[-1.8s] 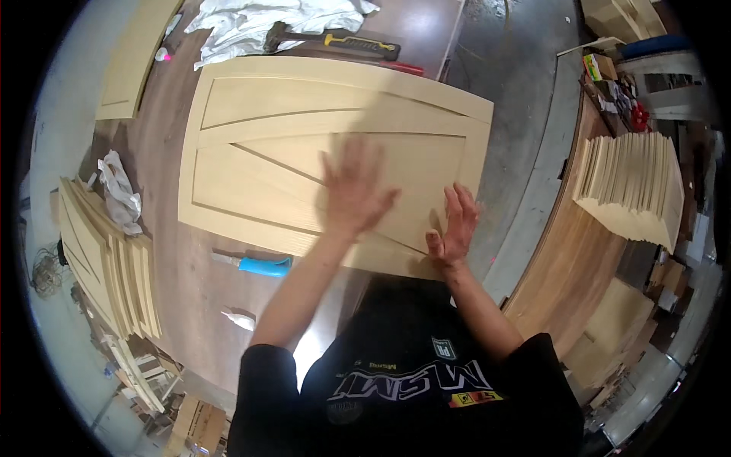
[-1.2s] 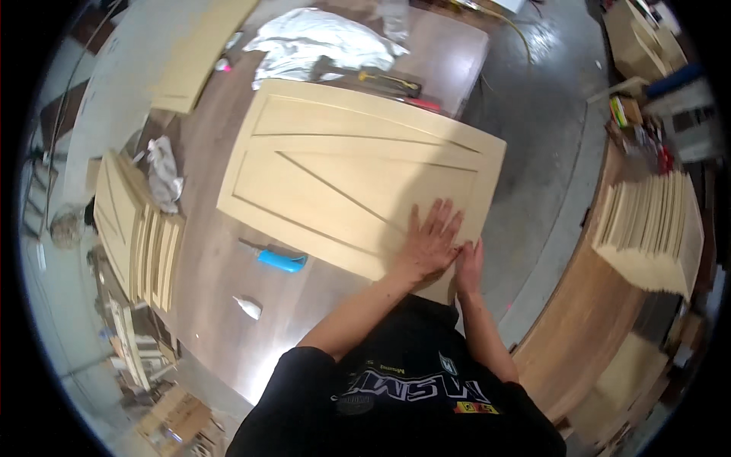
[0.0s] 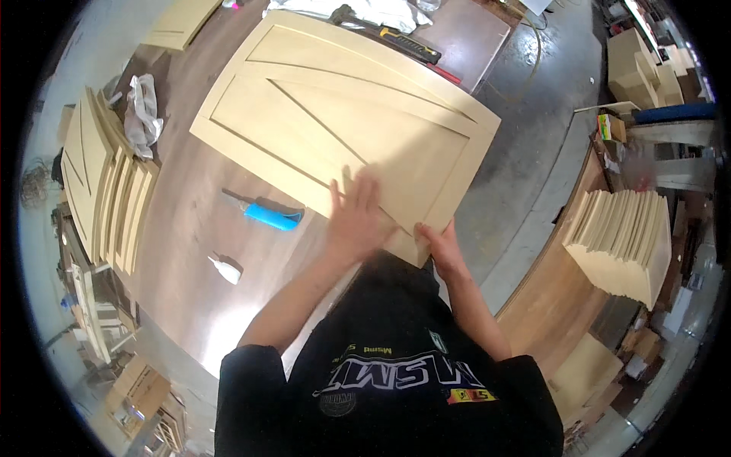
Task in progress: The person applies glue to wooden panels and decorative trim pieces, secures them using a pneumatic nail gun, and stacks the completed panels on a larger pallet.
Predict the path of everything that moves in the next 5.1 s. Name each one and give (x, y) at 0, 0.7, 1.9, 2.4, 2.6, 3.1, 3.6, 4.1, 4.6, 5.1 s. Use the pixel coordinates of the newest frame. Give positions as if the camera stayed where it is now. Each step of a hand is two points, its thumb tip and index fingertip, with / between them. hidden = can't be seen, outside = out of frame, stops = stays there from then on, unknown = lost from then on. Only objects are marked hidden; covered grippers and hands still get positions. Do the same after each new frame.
cream wooden door panel with V trim: (345, 131) (344, 130) (351, 131) (353, 133) (353, 133) (353, 133) (347, 132) (338, 131) (330, 135) (331, 133)
left hand: (394, 223)/(375, 177) (413, 265)/(415, 236) (408, 260)/(411, 242) (380, 259)/(369, 256) (361, 250)/(352, 248) (329, 214)/(326, 193) (390, 237)/(386, 205) (391, 237)/(388, 207) (348, 211)/(347, 192) (376, 246)/(372, 245)
right hand: (417, 225)/(432, 204) (432, 219)/(435, 209) (474, 223)/(465, 219) (463, 226)/(456, 235) (466, 225)/(458, 220) (457, 222)/(454, 214) (413, 224)/(430, 204) (414, 219)/(427, 201) (482, 200)/(476, 198) (468, 192)/(467, 178)

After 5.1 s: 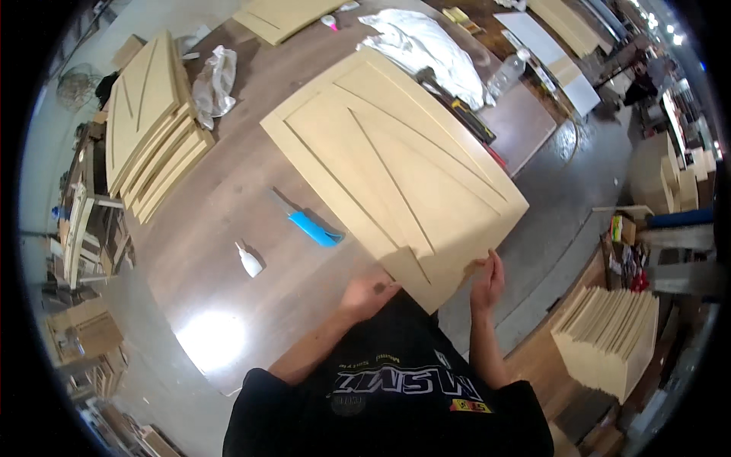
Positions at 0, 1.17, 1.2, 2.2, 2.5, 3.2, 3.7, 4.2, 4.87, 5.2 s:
cream wooden door panel with V trim: (394, 177) (387, 192) (387, 194) (415, 197) (410, 187) (389, 176) (409, 185) (415, 188) (412, 185) (405, 178)
left hand: (398, 285)/(393, 283) (393, 285)/(379, 234) (396, 291)/(381, 236) (400, 272)/(394, 277) (373, 174)/(357, 152) (348, 138)/(320, 111) (336, 133)/(321, 109) (346, 129)/(345, 109) (340, 138)/(332, 110) (340, 138)/(323, 111)
right hand: (487, 260)/(489, 248) (452, 314)/(450, 283) (452, 316)/(450, 285) (479, 280)/(473, 267) (488, 272)/(484, 275) (459, 289)/(467, 277) (430, 282)/(446, 276) (418, 280)/(434, 274) (436, 290)/(444, 278) (439, 292)/(448, 280)

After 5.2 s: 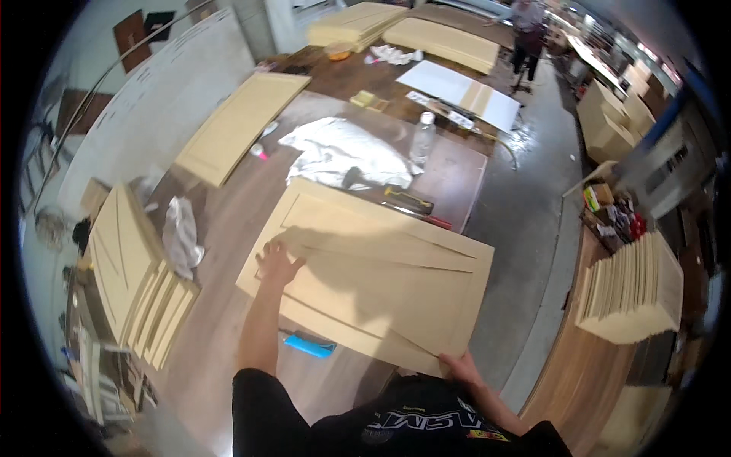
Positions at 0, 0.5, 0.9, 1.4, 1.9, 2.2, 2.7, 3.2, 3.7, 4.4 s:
cream wooden door panel with V trim: (368, 276) (366, 278) (367, 277) (368, 279) (370, 280) (372, 280) (379, 284) (423, 218) (414, 227) (410, 279)
left hand: (302, 260)/(280, 241) (306, 261)/(284, 242) (304, 261)/(284, 242) (303, 262)/(283, 242) (302, 260)/(281, 238) (338, 295)/(320, 264) (386, 338)/(412, 308) (474, 229)/(479, 177) (414, 337)/(387, 322) (410, 383)/(406, 372)
right hand: (440, 354)/(445, 340) (442, 357)/(446, 346) (441, 353)/(447, 342) (441, 355)/(446, 344) (439, 353)/(445, 341) (447, 345)/(443, 341) (491, 325)/(486, 327) (551, 271)/(544, 259) (526, 249)/(511, 239) (521, 302)/(511, 296)

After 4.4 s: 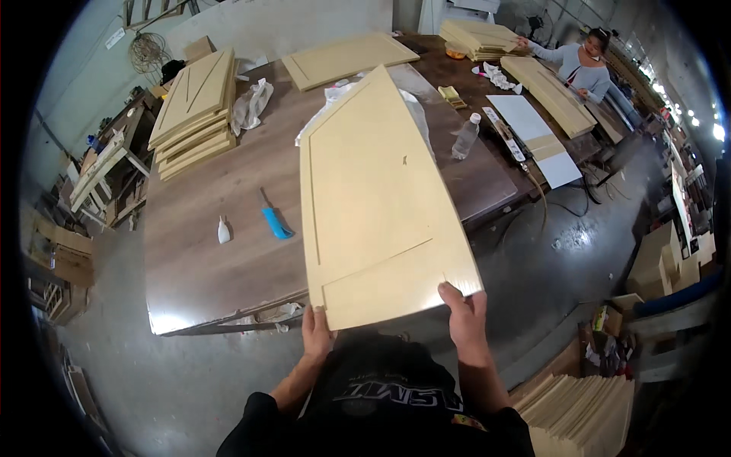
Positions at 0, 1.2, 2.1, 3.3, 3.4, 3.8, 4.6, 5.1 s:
cream wooden door panel with V trim: (377, 206) (293, 164) (298, 174) (369, 182) (371, 183) (372, 186) (361, 193) (360, 196)
red-handled screwdriver: (433, 196) (433, 196) (433, 163) (418, 138) stops
long flat white printed box: (504, 134) (504, 134) (504, 134) (507, 127) (505, 126) (471, 147) stops
yellow and black pneumatic nail gun: (517, 149) (517, 149) (517, 149) (517, 149) (517, 149) (507, 139) (473, 192) (444, 205)
left hand: (317, 303)/(324, 296) (337, 275)/(317, 269) (331, 281)/(317, 279) (433, 262)/(429, 238) (434, 262)/(429, 238) (439, 259)/(430, 235) (428, 258)/(418, 232) (432, 245)/(420, 229)
right hand: (444, 285)/(441, 275) (385, 266)/(352, 244) (433, 165)/(429, 155) (506, 140)/(511, 133) (503, 140)/(509, 132) (498, 144)/(502, 127) (474, 201)/(453, 187) (443, 214)/(424, 204)

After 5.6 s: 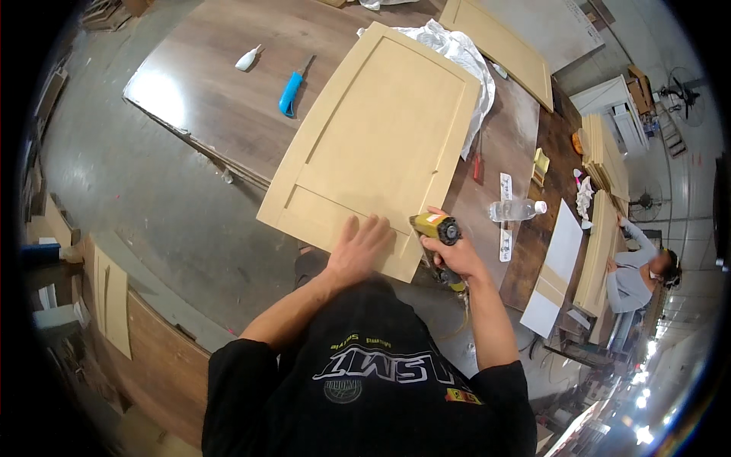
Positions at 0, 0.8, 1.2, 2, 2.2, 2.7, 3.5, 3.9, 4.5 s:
cream wooden door panel with V trim: (375, 149) (373, 147) (374, 146) (375, 147) (379, 144) (435, 132) (307, 80) (312, 114) (323, 135)
yellow and black pneumatic nail gun: (441, 239) (433, 236) (435, 238) (457, 245) (495, 252) (497, 258) stops
left hand: (380, 253)/(390, 229) (382, 255)/(391, 230) (380, 254)/(392, 230) (378, 253)/(390, 229) (377, 258)/(388, 232) (391, 246)/(419, 201) (251, 185)/(248, 182) (250, 221)/(245, 206) (267, 245)/(270, 241)
right hand: (423, 242)/(425, 210) (418, 241)/(418, 211) (419, 244)/(420, 216) (443, 241)/(455, 215) (480, 246)/(499, 227) (463, 228)/(482, 214) (393, 235)/(407, 215) (394, 208)/(402, 194) (386, 218)/(400, 194)

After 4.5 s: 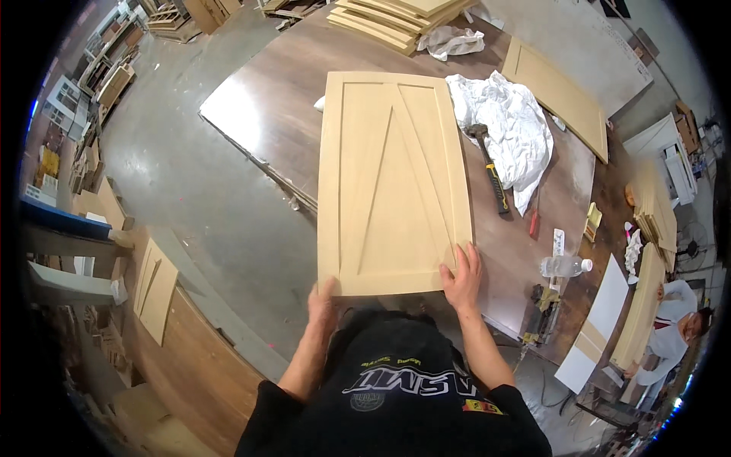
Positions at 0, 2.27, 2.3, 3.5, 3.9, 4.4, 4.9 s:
cream wooden door panel with V trim: (394, 183) outside outside outside outside outside outside
left hand: (330, 276)/(333, 272) outside outside outside outside outside outside
right hand: (444, 266)/(459, 245) outside outside outside outside outside outside

